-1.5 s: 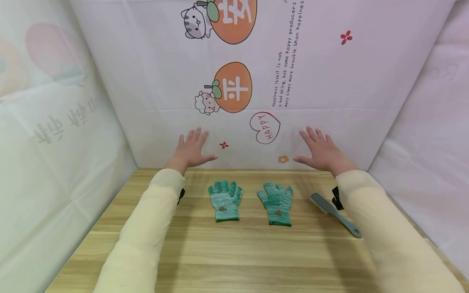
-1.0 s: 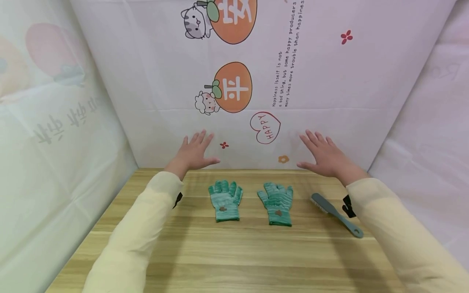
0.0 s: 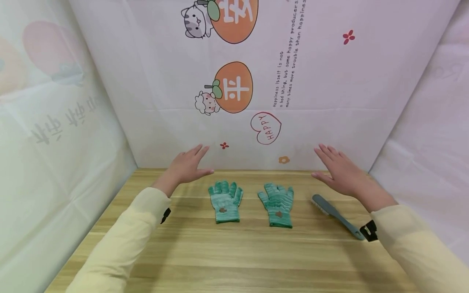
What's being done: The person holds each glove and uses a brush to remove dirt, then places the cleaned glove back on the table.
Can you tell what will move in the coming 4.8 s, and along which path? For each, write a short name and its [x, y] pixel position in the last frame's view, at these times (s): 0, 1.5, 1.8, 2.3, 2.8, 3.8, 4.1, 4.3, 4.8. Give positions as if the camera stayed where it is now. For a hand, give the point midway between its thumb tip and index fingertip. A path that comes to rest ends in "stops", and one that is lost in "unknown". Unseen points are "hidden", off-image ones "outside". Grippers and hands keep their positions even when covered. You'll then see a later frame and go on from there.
left hand: [216, 159] [208, 179] [208, 185] [210, 192] [214, 198] [220, 201] [224, 203] stops
right hand: [319, 161] [337, 186] [338, 194] [338, 204] [342, 211] [339, 217] stops

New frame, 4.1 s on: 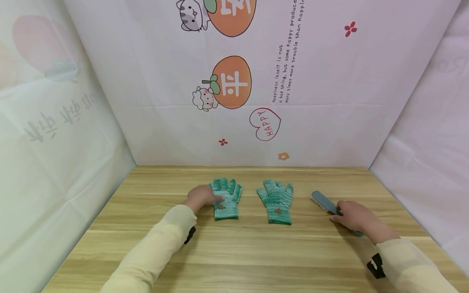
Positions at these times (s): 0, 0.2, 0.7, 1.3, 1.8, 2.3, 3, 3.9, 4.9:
gray-blue cleaning brush: [335, 212] [335, 211] [336, 212] [337, 212] [337, 211] [335, 210] [333, 202] [328, 196] [318, 194]
left hand: [222, 200] [223, 199] [223, 201] [222, 201] [217, 197] [216, 196] [219, 195] [215, 190] [222, 188]
right hand: [339, 216] [339, 216] [340, 217] [341, 218] [342, 217] [341, 214] [337, 205] [331, 202] [320, 199]

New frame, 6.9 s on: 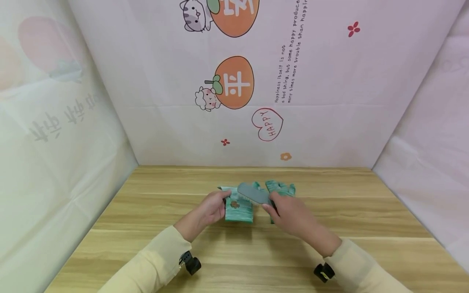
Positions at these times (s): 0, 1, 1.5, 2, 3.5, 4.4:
gray-blue cleaning brush: [269, 201] [262, 209] [264, 212] [267, 210] [262, 210] [256, 209]
right hand: [272, 208] [264, 215] [268, 217] [271, 216] [265, 216] [260, 215]

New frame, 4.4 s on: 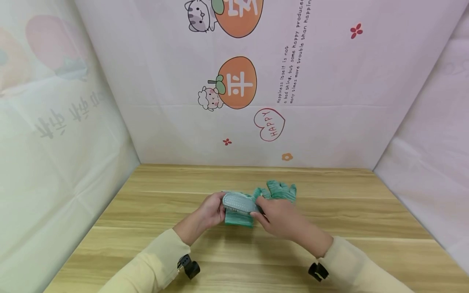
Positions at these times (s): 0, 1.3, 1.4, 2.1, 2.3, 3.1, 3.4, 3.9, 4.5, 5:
gray-blue cleaning brush: [258, 208] [268, 205] [265, 205] [258, 209] [262, 209] [259, 206] [257, 208] [265, 206] [255, 206] [261, 207]
right hand: [261, 214] [272, 212] [269, 210] [263, 214] [266, 215] [263, 211] [261, 214] [267, 211] [258, 211] [262, 212]

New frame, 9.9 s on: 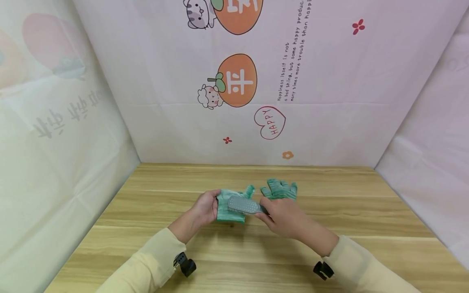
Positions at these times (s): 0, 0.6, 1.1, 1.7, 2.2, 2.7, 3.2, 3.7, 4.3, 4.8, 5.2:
green knit glove: [232, 205] [229, 203] [227, 200] [223, 198] [216, 192] [211, 185] [209, 179] [210, 180] [206, 190] stops
gray-blue cleaning brush: [262, 209] [266, 208] [272, 205] [283, 204] [291, 205] [296, 204] [298, 204] stops
left hand: [227, 192] [226, 190] [224, 188] [219, 185] [211, 180] [208, 174] [207, 167] [207, 169] [206, 179] [204, 186] [202, 188]
right hand: [264, 215] [270, 214] [276, 212] [287, 212] [294, 212] [300, 211] [302, 211] stops

